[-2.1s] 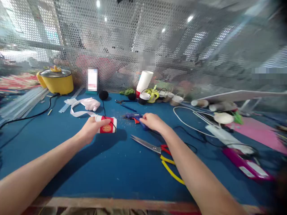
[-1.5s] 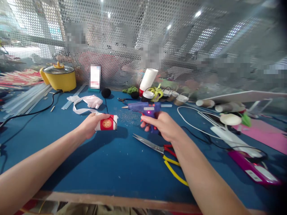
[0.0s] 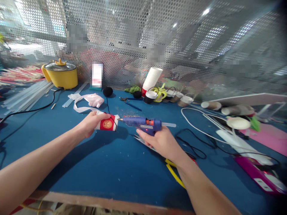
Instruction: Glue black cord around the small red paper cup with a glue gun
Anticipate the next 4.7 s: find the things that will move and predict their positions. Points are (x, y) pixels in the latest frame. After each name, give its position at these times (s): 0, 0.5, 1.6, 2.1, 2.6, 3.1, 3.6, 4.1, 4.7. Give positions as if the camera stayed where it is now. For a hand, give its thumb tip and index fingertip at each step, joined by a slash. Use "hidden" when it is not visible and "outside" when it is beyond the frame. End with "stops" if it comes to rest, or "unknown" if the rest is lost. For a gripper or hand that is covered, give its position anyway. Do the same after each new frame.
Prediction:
blue hot glue gun: (144, 124) (144, 124) (144, 121) (144, 122) (145, 122) (148, 118) stops
right hand: (137, 130)/(143, 137) (137, 131)/(140, 136) (136, 128)/(139, 137) (137, 129)/(141, 138) (138, 128)/(141, 137) (140, 125)/(142, 134) stops

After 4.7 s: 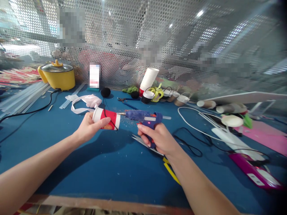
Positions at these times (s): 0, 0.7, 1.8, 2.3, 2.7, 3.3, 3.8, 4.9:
small red paper cup: (108, 119) (105, 118) (107, 118) (105, 117) (106, 119) (106, 117) (108, 123) (111, 126)
blue hot glue gun: (145, 118) (143, 121) (145, 118) (143, 121) (149, 112) (138, 113) (144, 118) hidden
black cord: (112, 122) (111, 118) (113, 122) (111, 117) (112, 120) (111, 119) (108, 117) (120, 111)
left hand: (111, 118)/(110, 120) (109, 112)/(106, 115) (110, 117)/(110, 119) (108, 112)/(106, 115) (110, 115)/(109, 117) (109, 115)/(109, 118) (116, 121)/(111, 127) (114, 117)/(112, 123)
right hand: (137, 124)/(140, 134) (136, 128)/(140, 137) (138, 125)/(140, 135) (136, 128)/(139, 138) (142, 119)/(140, 121) (137, 114)/(140, 119) (112, 124)/(114, 123) (121, 116)/(122, 112)

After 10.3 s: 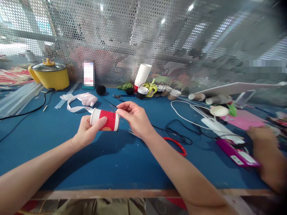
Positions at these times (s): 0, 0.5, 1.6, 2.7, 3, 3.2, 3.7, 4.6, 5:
small red paper cup: (106, 120) (106, 119) (110, 126) (117, 135) (110, 127) (105, 120) stops
blue hot glue gun: hidden hidden (135, 109) (135, 111) (137, 105) (145, 103) (138, 122) (139, 123) (140, 119)
black cord: (115, 107) (115, 109) (115, 118) (115, 129) (115, 126) (109, 117) stops
left hand: (106, 117)/(106, 124) (106, 118)/(107, 124) (114, 120)/(114, 122) (121, 135)/(119, 145) (113, 120)/(114, 128) (107, 111)/(105, 117) stops
right hand: (117, 110)/(118, 108) (118, 108)/(120, 106) (119, 107)/(116, 115) (138, 118)/(138, 116) (140, 112)/(140, 106) (137, 112)/(138, 114) (131, 129)/(134, 133) (131, 130)/(135, 136) (133, 126)/(137, 134)

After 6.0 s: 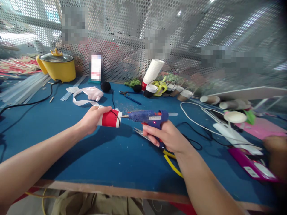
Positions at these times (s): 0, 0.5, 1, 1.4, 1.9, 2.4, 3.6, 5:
left hand: (113, 107)/(112, 113) (112, 107)/(111, 112) (114, 107)/(112, 114) (113, 108)/(111, 115) (113, 109)/(112, 117) (114, 107)/(111, 115) (113, 110)/(113, 120) (112, 112)/(112, 121)
right hand: (142, 126)/(145, 134) (141, 128)/(145, 135) (144, 124)/(148, 134) (145, 124)/(149, 135) (146, 122)/(149, 133) (144, 126)/(146, 136) (146, 124)/(147, 134) (144, 120)/(143, 129)

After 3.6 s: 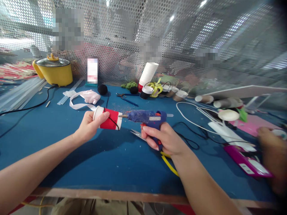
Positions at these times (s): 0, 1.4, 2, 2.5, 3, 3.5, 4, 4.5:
small red paper cup: (109, 119) (108, 118) (104, 113) (107, 118) (108, 120) (109, 122) stops
blue hot glue gun: (149, 118) (146, 114) (140, 107) (142, 111) hidden hidden hidden hidden
black cord: (113, 121) (113, 122) (110, 114) (108, 108) (116, 111) stops
left hand: (109, 113)/(109, 123) (108, 115)/(108, 124) (103, 106)/(103, 112) (111, 113)/(108, 121) (110, 107)/(109, 118) stops
right hand: (141, 126)/(143, 136) (140, 121)/(139, 130) (137, 110)/(140, 114) (111, 120)/(113, 119) (117, 113)/(120, 110) (119, 112)/(120, 109) stops

